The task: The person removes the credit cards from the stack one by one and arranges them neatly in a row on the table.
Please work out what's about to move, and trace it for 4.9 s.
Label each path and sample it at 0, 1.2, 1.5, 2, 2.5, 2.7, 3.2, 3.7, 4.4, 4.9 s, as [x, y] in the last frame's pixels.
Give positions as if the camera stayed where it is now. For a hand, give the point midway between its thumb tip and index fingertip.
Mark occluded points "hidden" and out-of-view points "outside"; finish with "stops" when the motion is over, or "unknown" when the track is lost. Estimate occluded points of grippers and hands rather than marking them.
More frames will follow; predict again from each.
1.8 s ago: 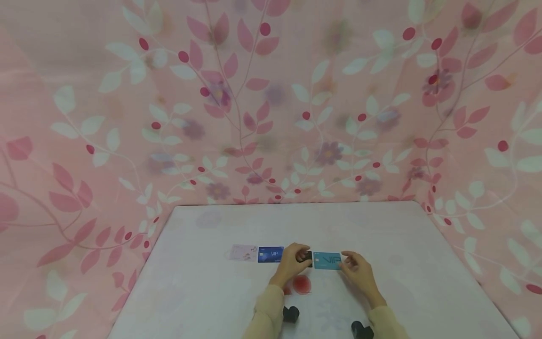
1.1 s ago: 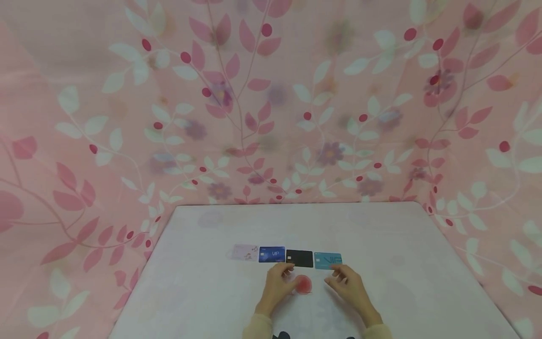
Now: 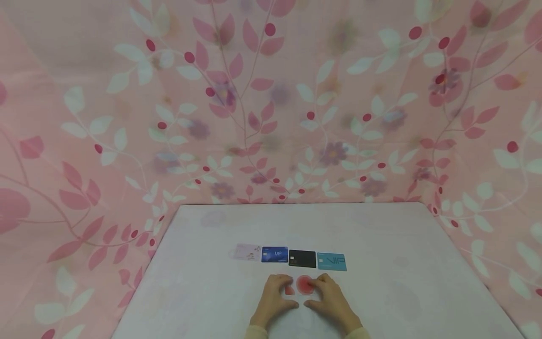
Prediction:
white card with red circles: [300, 284] [300, 284] [299, 284] [300, 284] [300, 284] [301, 284] [304, 284] [310, 284] [328, 279] [344, 272]
left hand: [294, 293] [290, 285] [290, 286] [289, 286] [290, 287] [289, 288] [293, 288] [298, 288] [317, 282] [334, 274]
right hand: [305, 295] [306, 288] [306, 287] [307, 286] [307, 286] [307, 285] [310, 286] [317, 287] [336, 282] [353, 274]

